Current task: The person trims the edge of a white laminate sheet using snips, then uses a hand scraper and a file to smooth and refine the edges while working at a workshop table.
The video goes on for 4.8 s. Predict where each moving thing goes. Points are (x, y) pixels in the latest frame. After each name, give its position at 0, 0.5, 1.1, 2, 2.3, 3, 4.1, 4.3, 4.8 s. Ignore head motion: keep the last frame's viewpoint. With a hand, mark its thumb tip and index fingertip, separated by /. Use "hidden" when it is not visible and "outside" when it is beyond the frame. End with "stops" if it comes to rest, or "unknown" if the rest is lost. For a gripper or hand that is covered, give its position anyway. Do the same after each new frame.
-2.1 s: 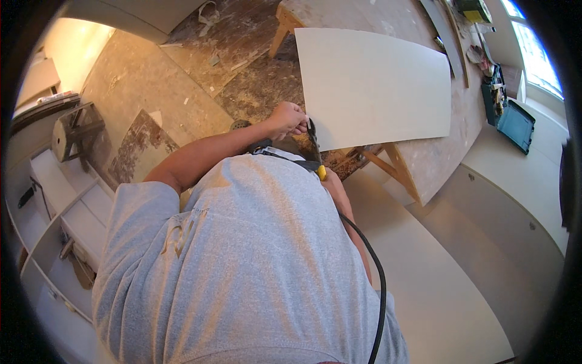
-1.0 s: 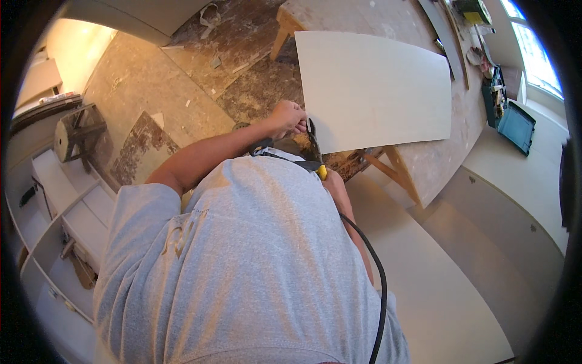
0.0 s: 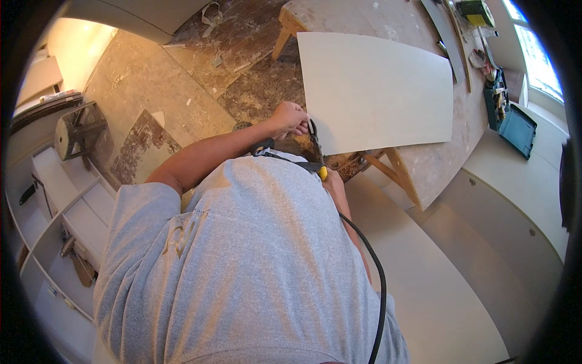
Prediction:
left hand: (309, 113)/(306, 118) (315, 137)/(311, 142) (325, 144)/(316, 140) (309, 114)/(305, 115) (307, 113)/(304, 114) (307, 112)/(304, 114) (307, 112)/(304, 114) (309, 113)/(304, 114) (310, 114)/(307, 118)
right hand: (309, 173)/(318, 173) (310, 168)/(313, 169) (318, 182)/(312, 170) (317, 183)/(310, 173) (314, 180)/(310, 169) (310, 174)/(314, 169) (308, 170)/(316, 166) stops

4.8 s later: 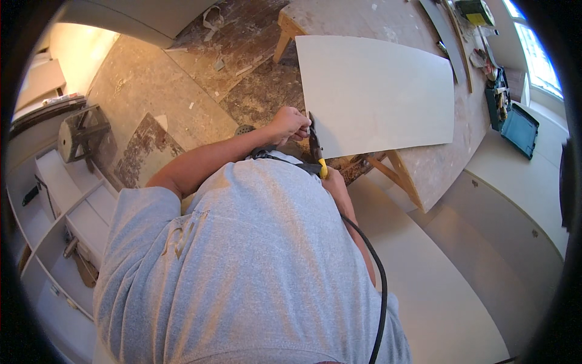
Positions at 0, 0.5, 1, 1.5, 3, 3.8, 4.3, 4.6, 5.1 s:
yellow-handled snips: (318, 151) (318, 147) (318, 148) (318, 147) (318, 165) (324, 194) (337, 198) (338, 199) (339, 207)
thin laminate offcut strip: (307, 117) (307, 115) (307, 116) (306, 115) (303, 135) hidden hidden hidden hidden
left hand: (310, 118)/(307, 122) (309, 118)/(305, 118) (310, 118)/(306, 119) (305, 111)/(302, 111) (304, 112)/(300, 113) (315, 125)/(304, 127) (310, 155)/(331, 137) (278, 140)/(292, 115) (309, 119)/(318, 112)
right hand: (310, 172)/(317, 171) (312, 169)/(318, 167) (308, 169)/(314, 166) (311, 170)/(317, 169) (316, 193)/(315, 186) (318, 221)/(318, 210) (327, 224)/(330, 220) (327, 223)/(331, 220) (325, 225)/(328, 224)

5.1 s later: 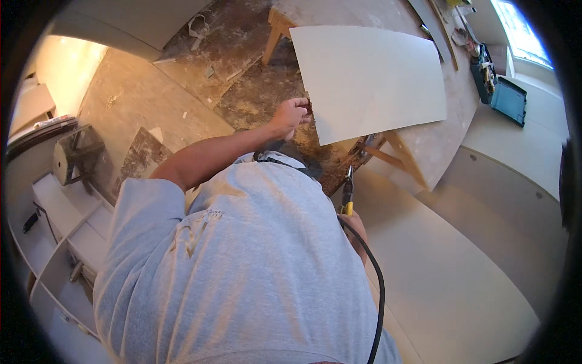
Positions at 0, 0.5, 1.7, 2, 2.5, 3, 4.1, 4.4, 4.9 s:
white laminated board: (373, 80) (373, 80) (373, 80) (373, 80) (374, 78) (383, 77) (385, 82) (428, 79) (503, 77)
yellow-handled snips: (348, 193) (349, 192) (295, 160) (371, 171) (444, 146) (456, 108) (459, 98) stops
left hand: (309, 108)/(317, 101) (308, 113)/(313, 104) (260, 82)/(259, 86) (300, 85)/(296, 85) (298, 91)/(295, 89) (283, 91)/(284, 90) (313, 67)/(321, 73) (402, 38)/(426, 74) (483, 7)/outside
right hand: (337, 213)/(340, 212) (337, 210)/(339, 209) (297, 192)/(295, 177) (358, 180)/(358, 169) (431, 149)/(438, 151) (448, 113)/(459, 112) (366, 162)/(375, 132) (422, 142)/(441, 133) (532, 138)/(534, 140)

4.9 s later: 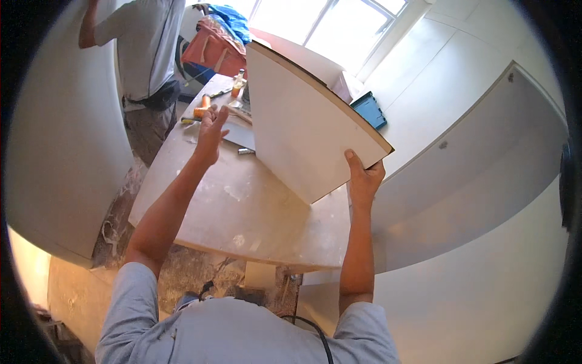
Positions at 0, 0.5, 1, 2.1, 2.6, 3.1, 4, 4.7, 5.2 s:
white laminated board: (305, 127) (312, 117) (282, 170) (240, 221) (243, 217) (229, 213) (224, 205) (226, 214) (226, 214)
silver scoring knife: (246, 151) (246, 151) (246, 151) (246, 151) (246, 151) (246, 151) (267, 161) (327, 206) (335, 201)
left hand: (224, 104)/(218, 104) (260, 85)/(270, 84) (288, 91)/(284, 81) (266, 183)/(248, 183) (264, 180)/(255, 169) (277, 207)/(275, 188) (281, 200)/(277, 187) (277, 206)/(273, 188) unknown
right hand: (348, 147)/(357, 142) (357, 138)/(366, 136) (351, 187)/(348, 185) (268, 256)/(266, 257) (269, 258)/(269, 262) (273, 276)/(272, 282) (263, 165)/(269, 164) (322, 212)/(319, 214) (330, 209)/(335, 204)

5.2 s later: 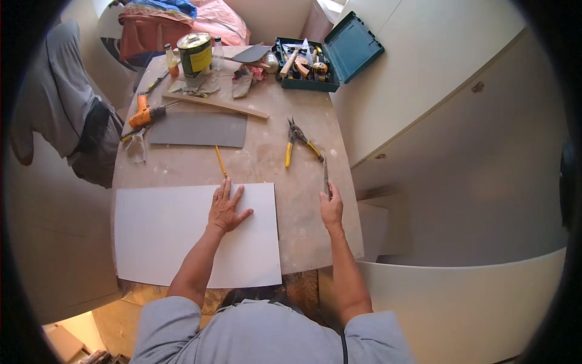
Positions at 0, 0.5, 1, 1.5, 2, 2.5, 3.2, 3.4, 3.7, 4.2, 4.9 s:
silver scoring knife: (326, 180) (336, 148) (319, 125) (317, 124) (320, 131) stops
small wooden-handled saw: (303, 60) (303, 60) (303, 60) (303, 60) (306, 57) (306, 57) (320, 55) (321, 54) (321, 55) (322, 48) (322, 48)
wooden-handled hammer: (289, 62) (289, 62) (289, 62) (289, 62) (289, 62) (289, 62) (289, 62) (289, 62) (289, 62) (298, 58) (316, 55)
right hand: (323, 191)/(330, 180) (333, 158)/(340, 146) (316, 138)/(320, 127) (314, 134)/(316, 128) (297, 67)/(296, 64) (287, 67)/(294, 62) (314, 70)/(314, 68) (314, 73)/(313, 70) (318, 70)/(317, 68) (283, 63)/(289, 57) (291, 67)/(290, 63)

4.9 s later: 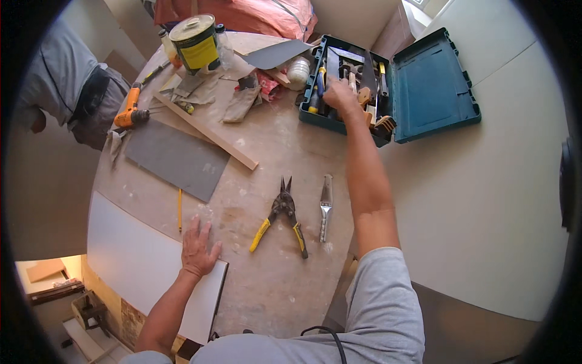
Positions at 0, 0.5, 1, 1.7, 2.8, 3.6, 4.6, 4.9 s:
wooden-handled hammer: (354, 93) (344, 106) (344, 106) hidden hidden hidden hidden hidden
wooden-handled file: hidden hidden hidden hidden (348, 63) (277, 274) (245, 295) (232, 302)
left hand: (218, 243)/(207, 221) (218, 243)/(208, 220) (219, 244)/(208, 221) (224, 244)/(215, 222) (223, 235)/(216, 219) (224, 240)/(224, 222) (220, 255)/(218, 236) (221, 257)/(220, 238)
right hand: (329, 86)/(331, 80) (317, 82)/(324, 73) (354, 85)/(353, 74) (321, 77)/(322, 77) (363, 70)/(365, 69) (274, 294)/(269, 288) (243, 283)/(240, 284) (233, 290)/(229, 290)

